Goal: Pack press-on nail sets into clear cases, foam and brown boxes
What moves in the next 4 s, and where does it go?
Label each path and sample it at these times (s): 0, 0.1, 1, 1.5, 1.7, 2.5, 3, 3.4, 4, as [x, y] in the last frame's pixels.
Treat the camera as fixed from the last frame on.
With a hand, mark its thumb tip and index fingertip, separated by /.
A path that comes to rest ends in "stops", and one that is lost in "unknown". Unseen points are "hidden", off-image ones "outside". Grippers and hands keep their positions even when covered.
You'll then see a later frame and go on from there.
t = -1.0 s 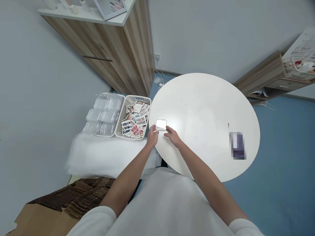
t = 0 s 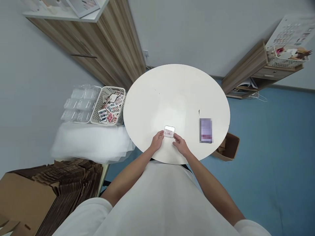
white foam sheet: [172, 125] [172, 125] [171, 128] [168, 128] [169, 126] [170, 125] [168, 124] [169, 124] [167, 129]
clear case of pink press-on nails: [169, 132] [170, 132] [150, 147] [150, 147] [150, 147] [150, 147] [151, 140] hidden hidden
left hand: [163, 136]/[163, 131] [163, 136]/[163, 131] [157, 150]/[160, 143] [153, 148]/[155, 148] [154, 146]/[156, 147] [154, 136]/[155, 137] [157, 138]/[164, 139] [160, 147]/[164, 139] [159, 147]/[161, 145]
right hand: [174, 143]/[173, 133] [174, 143]/[173, 133] [173, 153]/[171, 150] [167, 159]/[168, 153] [169, 162]/[172, 149] [178, 140]/[178, 142] [174, 142]/[169, 140] [168, 147]/[169, 141] [166, 149]/[167, 147]

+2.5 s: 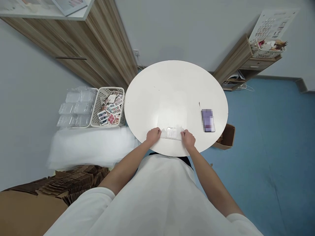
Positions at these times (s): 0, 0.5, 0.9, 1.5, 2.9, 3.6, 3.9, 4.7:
white foam sheet: [173, 119] [171, 119] [172, 119] [171, 123] [171, 125] [171, 129] [170, 126] [169, 124]
left hand: [160, 132]/[160, 133] [163, 133]/[170, 133] [167, 141]/[170, 134] [167, 141]/[168, 139] [167, 141]/[169, 129] [168, 146]/[170, 140] [166, 140]/[166, 136] [157, 131]/[155, 133]
right hand: [183, 133]/[183, 135] [180, 135]/[175, 133] [174, 141]/[174, 135] [174, 142]/[174, 141] [174, 141]/[175, 133] [176, 146]/[174, 142] [175, 136]/[175, 136] [182, 131]/[182, 124]

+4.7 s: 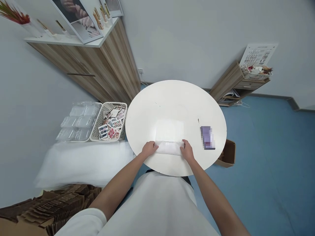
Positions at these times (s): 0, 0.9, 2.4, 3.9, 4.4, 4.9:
white foam sheet: [169, 140] [170, 148] [169, 143] [170, 144] [165, 146] [167, 146]
left hand: [157, 147]/[155, 149] [166, 161]/[168, 154] [167, 158]/[170, 149] [172, 165]/[177, 156] [159, 152]/[152, 145] [159, 150]/[157, 151]
right hand: [182, 147]/[182, 141] [176, 162]/[174, 157] [179, 147]/[181, 143] [178, 156]/[177, 146] [173, 158]/[171, 146] [173, 158]/[171, 147]

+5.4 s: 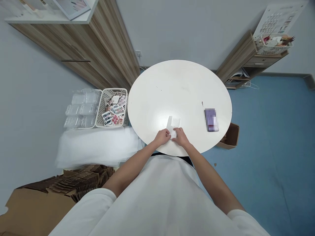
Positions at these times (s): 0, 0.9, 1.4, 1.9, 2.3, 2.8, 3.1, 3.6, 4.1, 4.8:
white foam sheet: [173, 128] [173, 128] [173, 129] [172, 132] [172, 135] [172, 131] [172, 132] [171, 131] [166, 129] [136, 107]
left hand: [170, 136]/[169, 136] [171, 139]/[172, 137] [172, 140]/[173, 132] [173, 144]/[172, 132] [169, 142]/[170, 138] [168, 134]/[166, 129] [167, 134]/[167, 129] [168, 138]/[164, 132] [163, 134]/[161, 130] [137, 116]/[133, 110]
right hand: [173, 140]/[173, 130] [174, 134]/[174, 131] [174, 142]/[173, 131] [173, 144]/[172, 135] [175, 142]/[175, 141] [175, 131]/[178, 126] [177, 140]/[176, 132] [177, 146]/[177, 132] [170, 139]/[170, 130] [137, 116]/[140, 109]

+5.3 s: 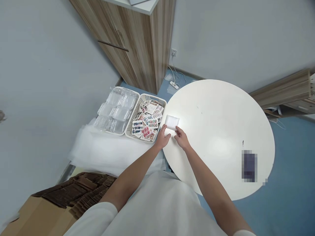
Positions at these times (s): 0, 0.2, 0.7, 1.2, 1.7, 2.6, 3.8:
brown cardboard box blank: [39, 218] [39, 218] [39, 218] [39, 218] [39, 218] [78, 209] [60, 217]
left hand: [169, 135]/[167, 125] [170, 134]/[167, 125] [170, 139]/[166, 129] [172, 161]/[168, 153] outside/[111, 234] outside outside
right hand: [175, 137]/[176, 126] [175, 136]/[176, 126] [182, 145]/[184, 134] [190, 162]/[188, 153] [143, 205]/[140, 190] [80, 226]/[83, 218] outside

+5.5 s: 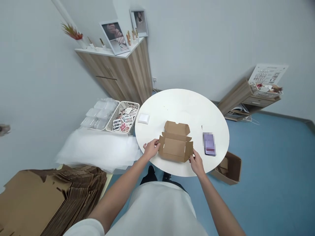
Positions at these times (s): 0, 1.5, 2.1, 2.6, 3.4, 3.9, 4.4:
brown cardboard box blank: [176, 142] [178, 136] stops
left hand: [159, 144]/[160, 142] [165, 153]/[169, 151] [171, 152]/[174, 135] [171, 151]/[174, 136] [170, 152]/[171, 135] [160, 145]/[160, 140] [165, 145]/[165, 143]
right hand: [192, 155]/[190, 147] [189, 131]/[187, 133] [191, 136]/[191, 138] [191, 136]/[189, 137] [180, 154]/[181, 137] [181, 154]/[181, 137] unknown

